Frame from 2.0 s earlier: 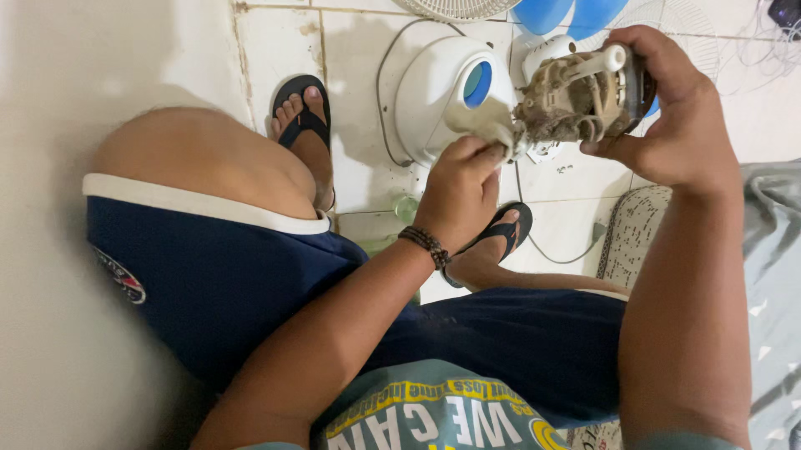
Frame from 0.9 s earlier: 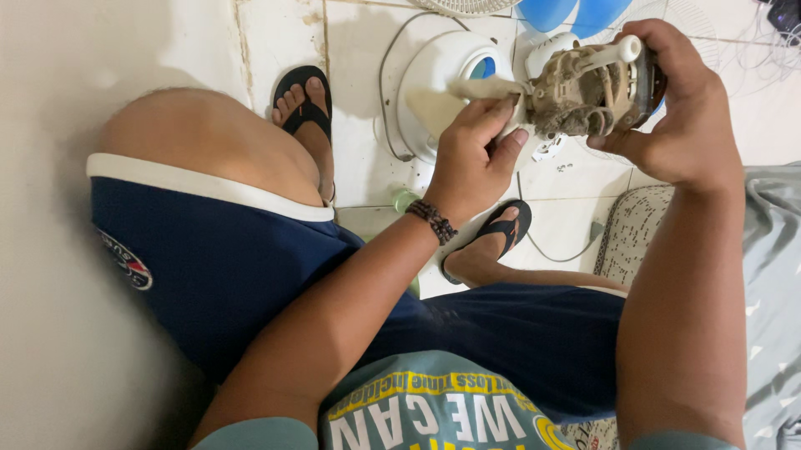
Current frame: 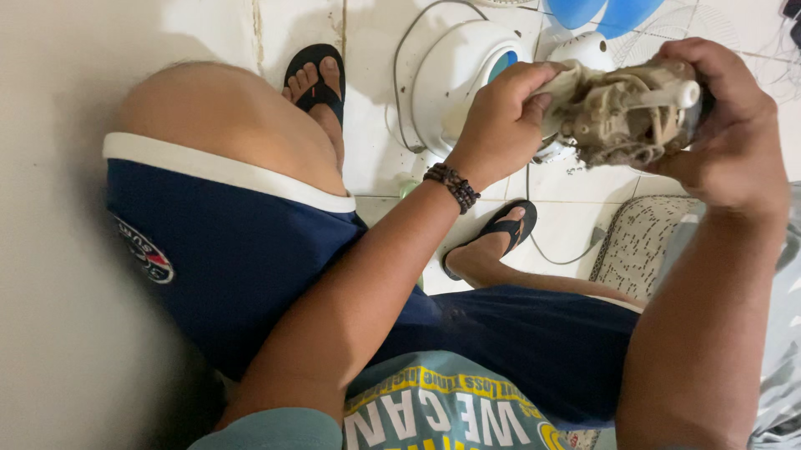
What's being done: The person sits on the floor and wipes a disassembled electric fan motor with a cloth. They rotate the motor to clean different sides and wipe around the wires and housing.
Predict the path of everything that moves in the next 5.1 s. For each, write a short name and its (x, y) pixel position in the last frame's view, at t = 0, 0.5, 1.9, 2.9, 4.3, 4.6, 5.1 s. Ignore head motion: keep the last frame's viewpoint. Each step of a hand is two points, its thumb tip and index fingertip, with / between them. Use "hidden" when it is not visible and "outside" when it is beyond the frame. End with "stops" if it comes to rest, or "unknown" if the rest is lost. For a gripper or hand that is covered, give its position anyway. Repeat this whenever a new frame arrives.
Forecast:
dusty metal fan motor: (632, 116) (633, 114) (635, 111) (636, 103) (620, 70) (621, 73) (617, 84)
cream cleaning cloth: (558, 95) (465, 121) (505, 95) (498, 105) (509, 79) (482, 93) (475, 93)
left hand: (542, 96)/(556, 70) (558, 120)/(583, 99) (536, 132)/(565, 117) (545, 142)/(561, 136) (521, 128)/(541, 107) (534, 95)/(539, 60) (566, 104)/(563, 81)
right hand: (626, 160)/(664, 50) (623, 162)/(662, 50) (617, 158)/(656, 47) (612, 148)/(662, 39) (590, 125)/(660, 61) (590, 129)/(665, 61) (583, 138)/(659, 67)

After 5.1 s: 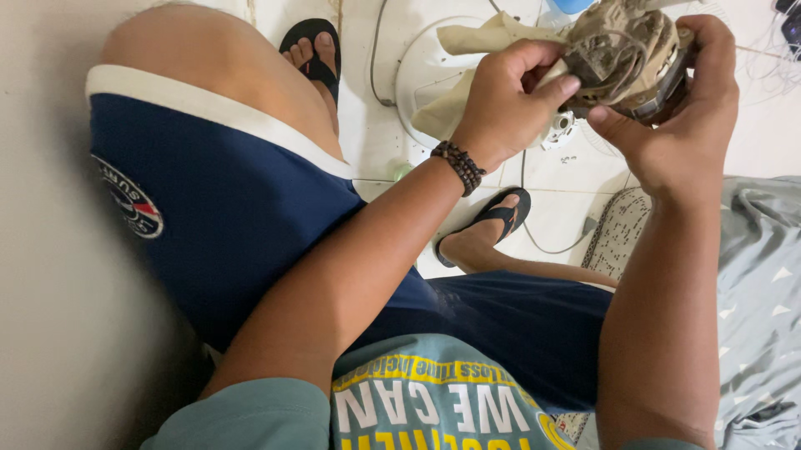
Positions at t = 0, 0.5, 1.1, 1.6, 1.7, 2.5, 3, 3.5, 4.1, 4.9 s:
dusty metal fan motor: (628, 63) (629, 59) (615, 72) (615, 72) (615, 72) (615, 72) (615, 72) (621, 81) (608, 77) (602, 83)
cream cleaning cloth: (482, 69) (525, 69) (496, 108) (482, 157) (479, 149) (514, 169) (528, 141) (537, 154) (482, 74) (523, 132)
left hand: (575, 81)/(573, 57) (518, 47)/(514, 28) (485, 90)/(490, 65) (488, 134)/(496, 100) (479, 117)/(489, 81) (515, 128)/(516, 95) (546, 100)/(528, 100) (568, 97)/(569, 103) (616, 101)/(629, 76) (594, 53)/(578, 60)
right hand: (592, 115)/(674, 40) (595, 113)/(679, 37) (588, 195)/(591, 181) (508, 127)/(499, 123) (506, 141)/(505, 117) (501, 174)/(522, 154) (541, 153)/(557, 139) (685, 114)/(738, 75) (671, 114)/(686, 94) (666, 122)/(693, 90)

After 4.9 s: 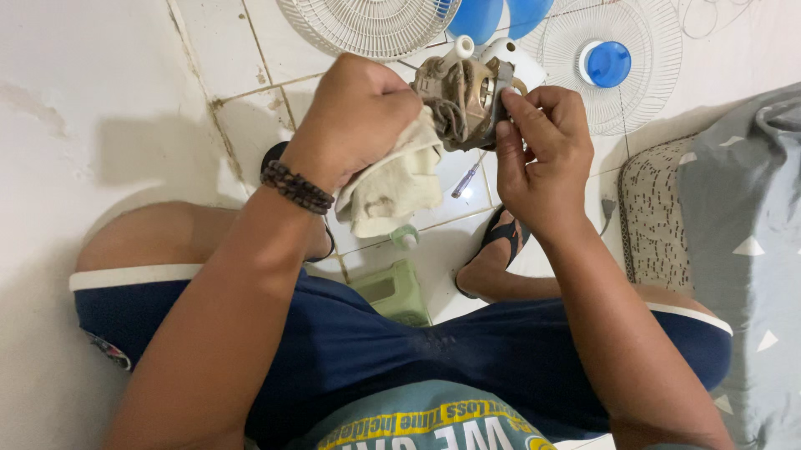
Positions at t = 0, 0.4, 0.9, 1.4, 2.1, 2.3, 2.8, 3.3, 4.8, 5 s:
cream cleaning cloth: (394, 181) (371, 195) (367, 189) (298, 151) (318, 126) (394, 206) (365, 207) (366, 213) (410, 178) (420, 174)
left hand: (412, 102)/(412, 108) (392, 120)/(398, 127) (375, 110)/(383, 111) (431, 123)/(414, 124) (414, 119)/(415, 128) (414, 124)/(405, 136) (377, 120)/(372, 117) (385, 133)/(384, 117) (427, 122)/(423, 125) (433, 108)/(428, 117)

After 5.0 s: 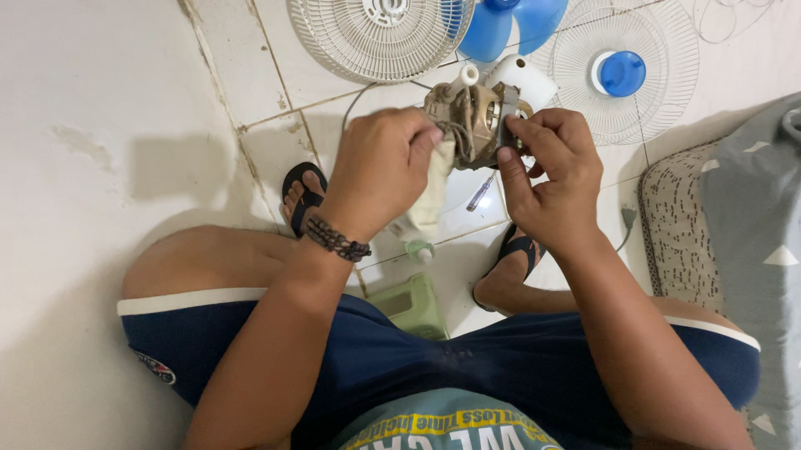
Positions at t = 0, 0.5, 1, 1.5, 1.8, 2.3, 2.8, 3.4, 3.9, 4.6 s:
cream cleaning cloth: (428, 190) (443, 171) (447, 177) (443, 176) (290, 149) (299, 155) (464, 224) (467, 187) (475, 227) (462, 234)
left hand: (438, 127)/(434, 136) (436, 129)/(428, 131) (441, 120)/(429, 120) (430, 121)/(417, 115) (383, 104)/(375, 103) (410, 141)/(400, 138) (434, 150)/(417, 133) (435, 150)/(439, 103) (435, 156)/(439, 110) (445, 156)/(437, 115)
right hand: (504, 147)/(509, 121) (505, 149)/(511, 121) (504, 148)/(508, 122) (503, 149)/(507, 120) (505, 149)/(508, 122) (511, 162)/(519, 141) (473, 207)/(493, 171) (477, 154)/(480, 126) (493, 196)/(486, 165) (481, 176)/(505, 181)

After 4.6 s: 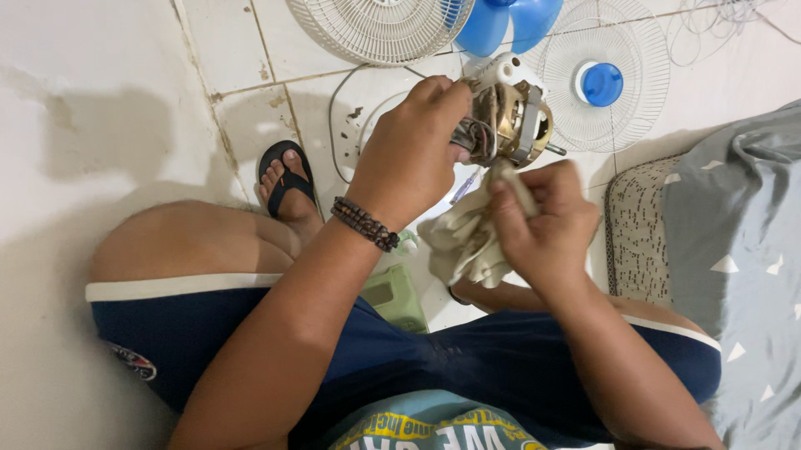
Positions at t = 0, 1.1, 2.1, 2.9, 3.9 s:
cream cleaning cloth: (473, 234) (475, 237) (534, 227) (555, 215) (489, 224)
left hand: (462, 153)/(461, 110) (461, 154)/(472, 101) (453, 142)/(464, 133) (450, 154)/(462, 129) (459, 151)/(458, 121)
right hand: (498, 176)/(520, 183) (488, 185)/(507, 184) (521, 176)/(518, 150) (528, 161)/(530, 153) (488, 201)/(487, 179)

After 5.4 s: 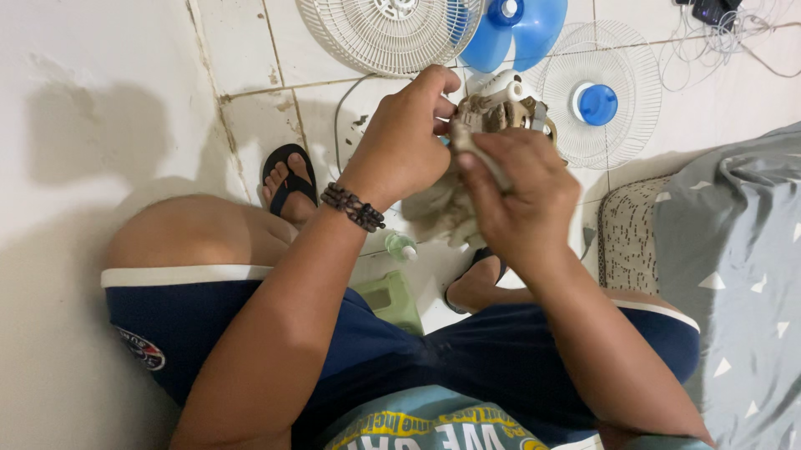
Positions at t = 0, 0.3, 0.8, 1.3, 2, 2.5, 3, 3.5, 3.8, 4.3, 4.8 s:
dusty metal fan motor: (507, 125) (514, 131) (514, 131) (521, 135) (542, 137) (540, 134) (537, 136) (532, 135) (531, 131) (525, 132) (517, 132)
cream cleaning cloth: (451, 200) (491, 189) (404, 124) (470, 153) (465, 129) (455, 83) (445, 88) (454, 130) (424, 194) (435, 188) (451, 158)
left hand: (447, 142)/(455, 88) (494, 230)/(487, 150) (396, 105)/(430, 64) (469, 137)/(486, 112) (439, 122)/(467, 103) (444, 116)/(477, 103) (458, 117)/(479, 112) (423, 124)/(475, 94) (411, 161)/(428, 136) (414, 169)/(417, 165) (433, 150)/(451, 127)
right hand: (467, 155)/(479, 141) (486, 194)/(502, 170) (552, 171)/(581, 127) (502, 179)/(539, 104) (519, 184)/(551, 110) (519, 183)/(550, 108) (517, 184)/(549, 110) (516, 184)/(548, 110) (516, 183)/(548, 107) stops

